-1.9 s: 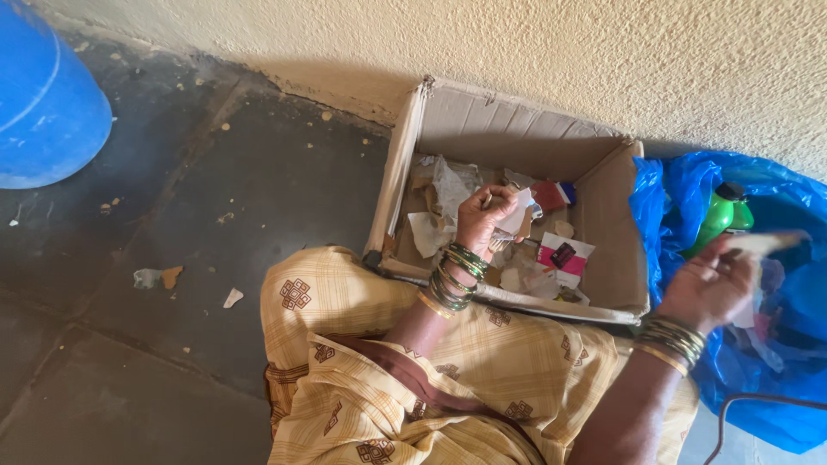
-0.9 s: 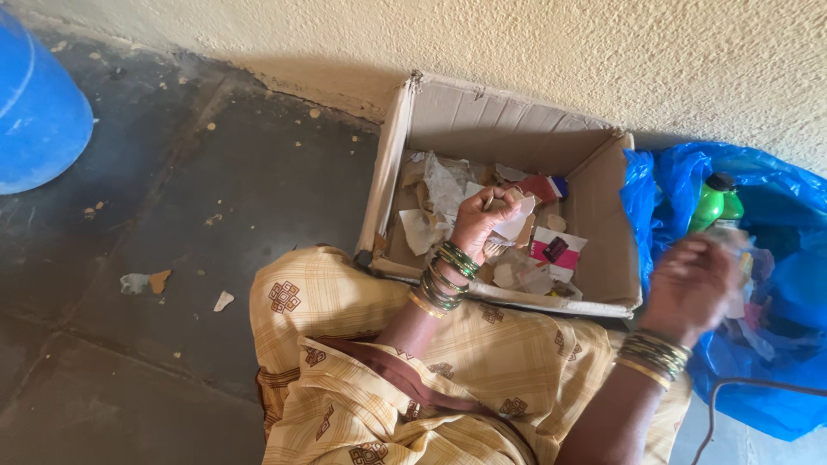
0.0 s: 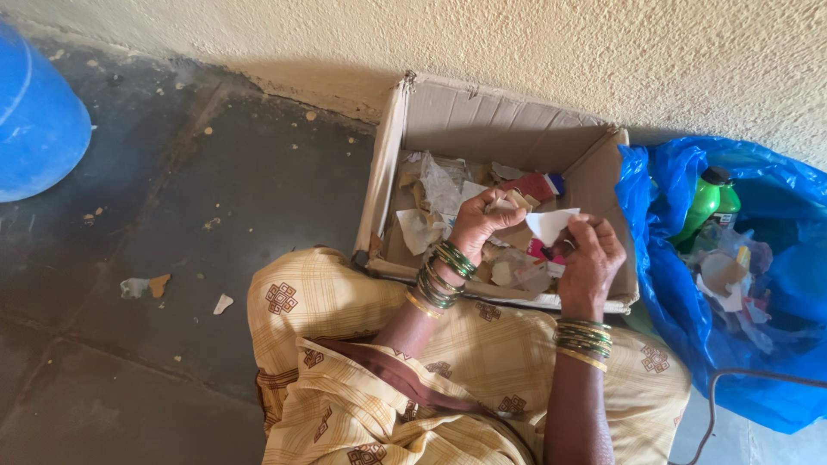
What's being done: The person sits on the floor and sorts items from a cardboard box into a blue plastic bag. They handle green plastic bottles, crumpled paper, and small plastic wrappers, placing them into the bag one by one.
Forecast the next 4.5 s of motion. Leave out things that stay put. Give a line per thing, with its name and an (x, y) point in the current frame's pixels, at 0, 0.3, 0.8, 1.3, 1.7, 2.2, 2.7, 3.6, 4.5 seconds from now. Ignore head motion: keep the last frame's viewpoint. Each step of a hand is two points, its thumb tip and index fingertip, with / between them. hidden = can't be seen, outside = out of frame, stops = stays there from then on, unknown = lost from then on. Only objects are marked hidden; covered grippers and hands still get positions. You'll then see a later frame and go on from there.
white paper piece: (550, 225) (635, 230) (738, 309) (738, 309) (738, 309) (738, 309) (738, 309) hidden hidden
brown cardboard scrap: hidden hidden (510, 195) (537, 221) (786, 268) (761, 334) (761, 334) hidden hidden
cream cardboard scrap: hidden hidden hidden (512, 194) (524, 199) (526, 213) (524, 223) (771, 259) (720, 270)
small round white scrap: hidden hidden hidden hidden hidden hidden hidden (524, 220) (561, 229)
left hand: (521, 214)/(514, 206) (519, 220)/(515, 206) (519, 212)/(512, 202) (500, 192)/(507, 203) (518, 220)/(519, 209) (517, 228)/(523, 208) (517, 236)/(526, 196) (519, 221)/(515, 208) (514, 219)/(513, 211)
right hand: (577, 220)/(577, 221) (669, 236)/(673, 236) (567, 233)/(557, 234) (559, 233)/(558, 233) (766, 266)/(739, 258) (543, 225)/(539, 218) (528, 242)/(528, 212) (758, 263)/(734, 245) (565, 234)/(576, 216)

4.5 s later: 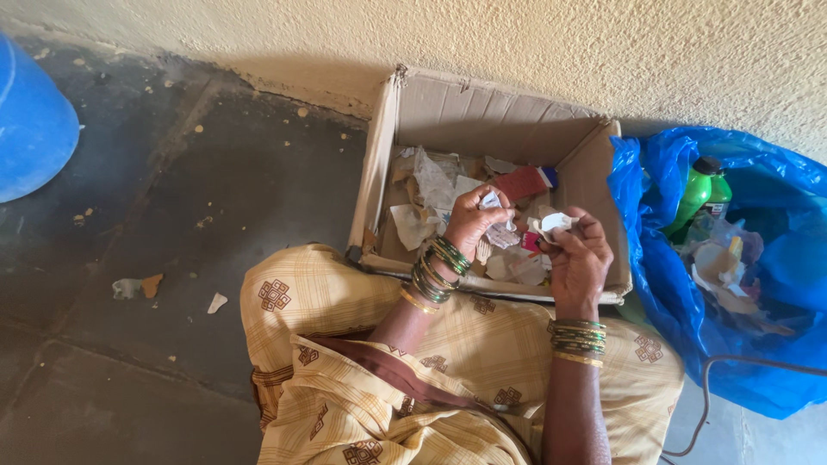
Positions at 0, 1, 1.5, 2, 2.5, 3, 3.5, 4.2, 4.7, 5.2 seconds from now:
small round white scrap: (556, 223) (723, 233) (646, 224) stops
tiny beige scrap: hidden hidden (515, 218) (735, 230) hidden hidden hidden hidden hidden hidden
crumpled white paper scrap: (501, 235) (507, 238) (503, 243) (499, 214) (501, 224) (561, 220) hidden hidden hidden hidden
red and white scrap: hidden hidden hidden hidden hidden hidden hidden (496, 217) (670, 208) hidden
folded white paper scrap: hidden hidden hidden hidden hidden (492, 214) (496, 217) (492, 197) stops
left hand: (509, 214)/(507, 206) (513, 214)/(511, 212) (510, 216)/(511, 215) (467, 179)/(487, 195) (481, 184)/(491, 194) (469, 179)/(498, 192) (484, 187)/(497, 191) (479, 183)/(500, 193) (474, 179)/(507, 189) (477, 180)/(510, 181)
right hand: (560, 229)/(570, 211) (760, 261)/(728, 233) (524, 228)/(524, 215) (711, 248)/(732, 238) (498, 240)/(514, 214) (579, 229)/(579, 226) (748, 277)/(787, 271) (504, 237)/(503, 222) (666, 230)/(663, 229) (583, 234)/(607, 213)

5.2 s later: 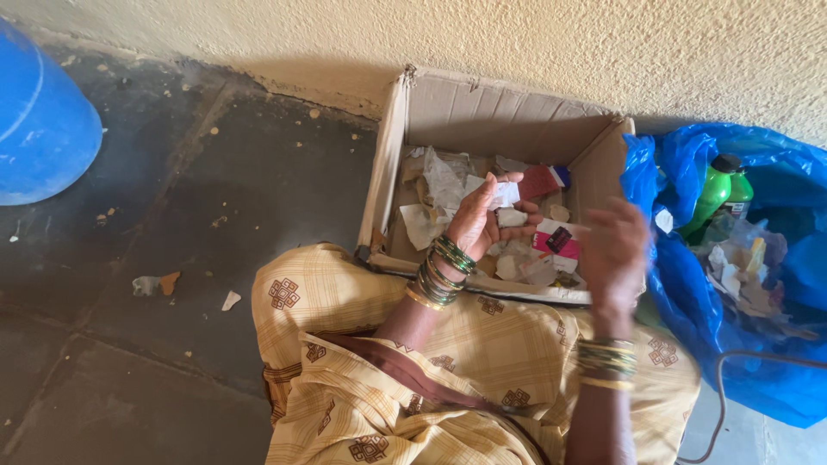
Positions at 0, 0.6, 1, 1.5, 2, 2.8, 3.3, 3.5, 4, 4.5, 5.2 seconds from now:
pink and white card: (558, 240) (558, 240) (558, 240) (558, 240) (558, 240) (552, 256) (624, 212) (736, 212) (728, 236) stops
small white scrap: (512, 217) (526, 226) (776, 252) (784, 281) hidden hidden hidden hidden hidden hidden hidden
folded white paper scrap: (505, 195) (500, 198) (495, 201) (519, 228) (733, 228) hidden hidden hidden hidden hidden hidden
left hand: (486, 177)/(520, 178) (487, 178)/(512, 192) (502, 201)/(504, 199) (524, 238)/(528, 184) (423, 160)/(421, 152) (430, 174)/(425, 163) (421, 172)/(415, 160) (413, 167)/(411, 158) (409, 163)/(414, 158) (415, 160)/(416, 155) (454, 174)/(462, 178)
right hand: (594, 231)/(620, 210) (530, 240)/(539, 235) (750, 256)/(777, 256) (533, 239)/(538, 231) (658, 228)/(690, 209) (553, 255)/(555, 241) (640, 210)/(635, 200) (720, 208)/(723, 194) (542, 197)/(550, 169) (518, 208)/(509, 175) (530, 190)/(523, 186)

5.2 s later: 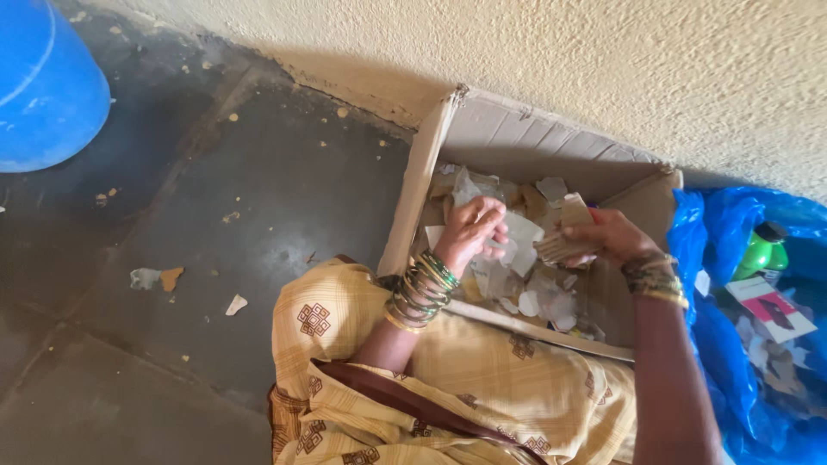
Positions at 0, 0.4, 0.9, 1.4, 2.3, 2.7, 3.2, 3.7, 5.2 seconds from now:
red wrapper: hidden hidden (539, 253) (764, 276) (805, 357) hidden hidden hidden hidden
torn corrugated cardboard piece: (566, 232) (522, 226) (525, 214) (518, 226) (554, 247) (732, 270) hidden hidden hidden
green and white packet: hidden hidden hidden hidden hidden (523, 245) (523, 245) (523, 245) (568, 243)
clear wrapper with blue print: (488, 257) (488, 257) (488, 257) (488, 257) (488, 257) (488, 257) (488, 257) (488, 257) (541, 220)
left hand: (500, 211)/(505, 213) (532, 237)/(530, 209) (517, 231)/(519, 207) (511, 229)/(512, 215) (538, 259)/(537, 247) (482, 207)/(500, 206) (461, 194)/(456, 181) (451, 194)/(449, 188) (531, 234)/(533, 224)
right hand: (568, 231)/(559, 224) (528, 265)/(543, 216) (561, 258)/(578, 232) (740, 306)/(760, 298) (575, 269)/(575, 256) (749, 313)/(752, 315) (656, 254)/(647, 237) (505, 222)/(515, 203) (598, 223)/(601, 208)

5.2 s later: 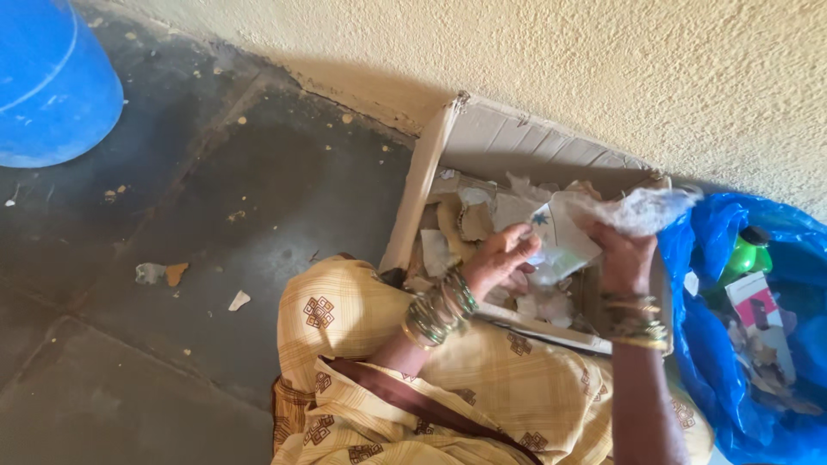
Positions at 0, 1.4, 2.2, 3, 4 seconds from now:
green and white packet: (566, 245) (632, 210) (808, 337) (778, 345) (778, 345)
bubble wrap piece: (646, 209) (517, 175) (537, 176) (603, 188) (723, 284)
clear wrapper with blue print: (540, 222) (477, 196) (487, 201) (516, 196) (524, 186)
left hand: (530, 236)/(532, 228) (496, 222)/(490, 204) (497, 224)/(497, 212) (491, 214)/(492, 201) (478, 207)/(489, 210)
right hand: (594, 228)/(597, 213) (641, 231)/(653, 225) (806, 353)/outside (619, 211)/(620, 213) (709, 315)/(715, 316)

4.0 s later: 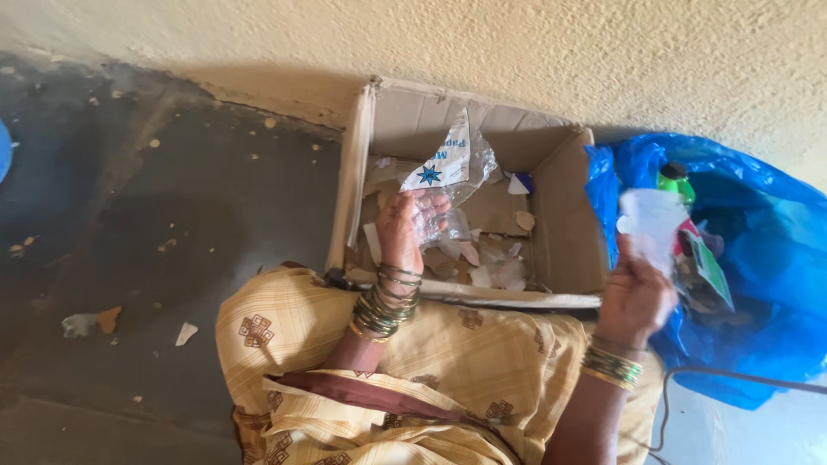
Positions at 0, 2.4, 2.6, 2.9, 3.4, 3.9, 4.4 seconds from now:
clear wrapper with blue print: (447, 163) hidden hidden hidden hidden (685, 215) (685, 215)
bunch of clear plastic and cardboard scraps: hidden (359, 249) (359, 249) (359, 249) (377, 249) (442, 231) (453, 186)
left hand: (408, 192)/(420, 193) (362, 415)/(412, 422) (258, 364)/(305, 379) (240, 311)/(288, 327) (272, 193)/(311, 182) (426, 195)/(432, 188) (448, 193)/(455, 187)
right hand: (643, 256)/(649, 257) (444, 214)/(452, 173) (430, 226)/(438, 181) (442, 258)/(444, 214) (440, 270)/(437, 248) (500, 226)/(501, 226) (499, 222)/(494, 208)

